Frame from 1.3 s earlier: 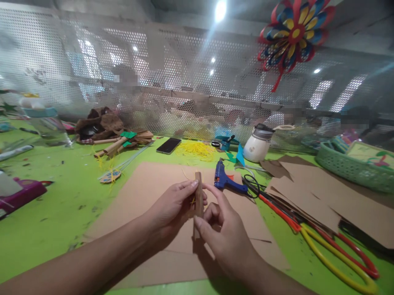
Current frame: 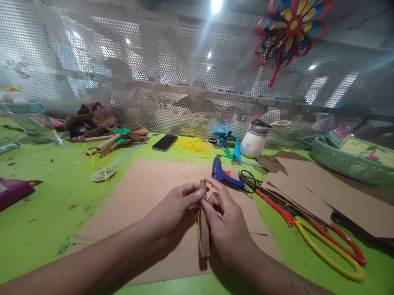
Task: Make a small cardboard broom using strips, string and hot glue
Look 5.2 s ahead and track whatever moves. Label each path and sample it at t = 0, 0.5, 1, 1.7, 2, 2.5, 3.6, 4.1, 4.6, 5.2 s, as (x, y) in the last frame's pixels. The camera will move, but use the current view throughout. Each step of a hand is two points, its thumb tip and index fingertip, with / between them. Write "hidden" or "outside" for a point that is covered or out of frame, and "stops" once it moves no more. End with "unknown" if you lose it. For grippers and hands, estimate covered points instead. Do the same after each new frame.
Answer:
bundle of brown cardboard strips: (204, 217) (198, 215) (190, 214) (189, 216) (188, 224) (186, 227) (215, 207) (225, 170) (230, 163) (214, 180)
length of yellow string: (198, 220) (202, 211) (205, 205) (205, 210) hidden hidden (180, 190) (179, 196) (184, 179) (202, 202)
left hand: (209, 192)/(212, 195) (204, 191)/(207, 194) (201, 190)/(206, 195) (202, 193)/(206, 199) (203, 202)/(207, 214) (205, 204)/(209, 206) (178, 172)/(184, 166) (176, 167)/(176, 168) (161, 158)/(159, 158) (196, 180)/(194, 152)
right hand: (203, 201)/(203, 181) (216, 189)/(208, 180) (210, 191)/(206, 183) (209, 194)/(205, 182) (214, 210)/(194, 182) (212, 215)/(197, 214) (230, 188)/(226, 189) (236, 177)/(235, 172) (247, 171)/(246, 166) (228, 184)/(226, 182)

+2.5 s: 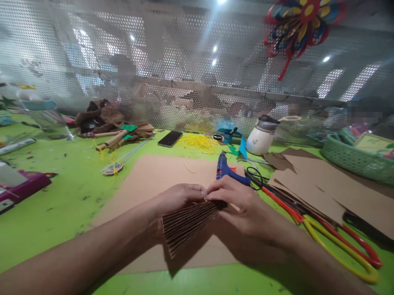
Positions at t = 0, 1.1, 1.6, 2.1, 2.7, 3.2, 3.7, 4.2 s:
bundle of brown cardboard strips: (191, 220) (220, 201) (230, 165) (236, 159) (219, 175) (217, 179) (213, 190) (213, 196)
length of yellow string: hidden (185, 184) (184, 190) (189, 174) (208, 196) (193, 200) (196, 208) (206, 206)
left hand: (210, 199)/(214, 201) (183, 167)/(189, 161) (181, 162)/(181, 163) (166, 153)/(164, 153) (202, 174)/(199, 147) (204, 187)/(205, 171) (208, 192)/(211, 190) (205, 199)/(204, 202)
right hand: (217, 209)/(202, 207) (235, 184)/(232, 184) (241, 172)/(241, 168) (253, 167)/(252, 162) (233, 180)/(231, 177) (232, 184)/(227, 181) (223, 192)/(215, 191) (220, 199)/(221, 208)

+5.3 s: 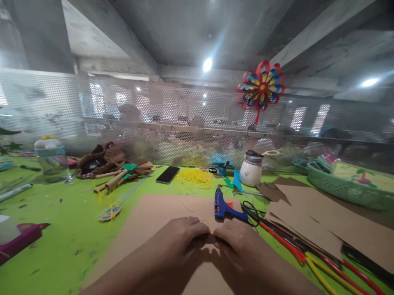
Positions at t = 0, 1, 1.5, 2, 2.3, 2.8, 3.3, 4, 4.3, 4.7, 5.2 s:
bundle of brown cardboard strips: (210, 238) (211, 239) (210, 234) (212, 236) (213, 227) (214, 237) (198, 266) (199, 259) (200, 250) (197, 239) (206, 251)
length of yellow string: hidden (204, 254) (196, 249) (196, 250) (187, 246) (158, 239) (163, 229) (165, 279) (174, 276) (174, 275) (185, 283)
left hand: (205, 246)/(208, 250) (207, 242)/(206, 250) (200, 232)/(198, 239) (200, 233)/(199, 241) (198, 229)/(199, 232) (181, 191)/(176, 198) (219, 243)/(216, 258) (216, 240)/(212, 248) (211, 231)/(209, 233) (205, 221)/(203, 222) (215, 235)/(221, 234)
right hand: (218, 243)/(217, 252) (220, 248)/(226, 259) (222, 241)/(225, 252) (224, 243)/(220, 243) (230, 234)/(239, 248) (230, 239)/(229, 245) (227, 244)/(217, 250) (221, 212)/(207, 203) (198, 193)/(189, 184) (222, 199)/(211, 194) (218, 214)/(220, 229)

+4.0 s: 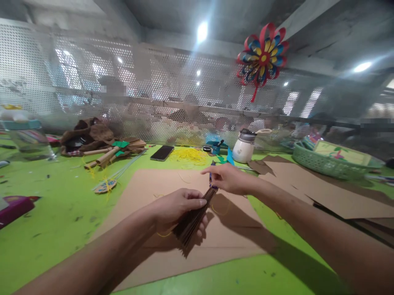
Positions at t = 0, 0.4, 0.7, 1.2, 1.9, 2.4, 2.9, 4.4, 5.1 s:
bundle of brown cardboard strips: (195, 216) (195, 209) (193, 202) (201, 210) (202, 210) (200, 210) (196, 220) (200, 180) (193, 195)
length of yellow string: (164, 234) (172, 233) (172, 230) (183, 233) (182, 235) (179, 236) (160, 198) (200, 215) (182, 233)
left hand: (209, 201)/(206, 208) (205, 194)/(203, 196) (200, 187)/(198, 188) (210, 196)/(215, 196) (210, 198)/(218, 194) (210, 196)/(215, 197) (212, 205)/(219, 212) (207, 184)/(201, 197) (197, 184)/(196, 185)
right hand: (214, 180)/(200, 174) (192, 166)/(182, 159) (215, 169)/(205, 165) (212, 179)/(214, 192) (215, 183)/(213, 194) (215, 184)/(211, 192) (212, 207)/(202, 202) (204, 189)/(206, 198) (192, 200)/(196, 212)

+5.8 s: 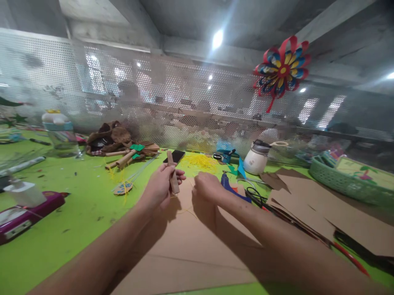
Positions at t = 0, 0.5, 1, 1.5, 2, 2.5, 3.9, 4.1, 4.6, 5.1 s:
bundle of brown cardboard strips: (172, 173) (190, 192) (199, 200) (197, 199) (201, 205) (200, 203) (193, 197) (195, 200) (209, 214) (211, 215)
length of yellow string: (187, 211) (200, 176) (213, 178) (205, 186) (210, 185) (203, 195) (195, 202) (196, 203) (209, 216) (211, 221)
left hand: (177, 169)/(176, 166) (195, 187)/(196, 185) (205, 193)/(206, 192) (204, 194)/(206, 191) (208, 199)/(210, 195) (207, 197)/(208, 194) (196, 192)/(199, 187) (199, 194)/(203, 187) (216, 208)/(222, 207) (222, 202)/(226, 209)
right hand: (191, 187)/(193, 184) (210, 164)/(210, 168) (218, 157)/(217, 162) (208, 193)/(206, 199) (215, 173)/(213, 177) (211, 206)/(204, 215) (205, 229)/(201, 238) (212, 212)/(210, 216) (213, 189)/(219, 183) (217, 193)/(218, 192)

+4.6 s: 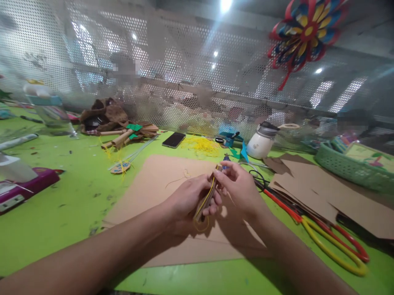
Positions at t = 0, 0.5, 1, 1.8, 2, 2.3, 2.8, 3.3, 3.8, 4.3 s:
bundle of brown cardboard strips: (207, 195) (209, 196) (216, 200) (201, 180) (190, 172) (171, 159) (183, 167) (212, 197) (217, 188) (205, 171)
length of yellow string: (207, 197) (210, 202) (223, 188) (196, 186) (186, 184) (171, 192) (176, 200) (193, 235) (203, 219) (191, 201)
left hand: (215, 189)/(222, 188) (222, 183)/(226, 190) (228, 189)/(231, 200) (205, 168)/(215, 170) (193, 160)/(202, 158) (171, 149)/(179, 145) (185, 158)/(192, 156) (225, 186)/(229, 197) (223, 191)/(224, 199) (206, 174)/(211, 179)
right hand: (213, 170)/(220, 164) (216, 173)/(218, 173) (229, 165)/(229, 172) (216, 185)/(211, 181) (204, 207)/(196, 179) (166, 291)/(158, 293) unknown

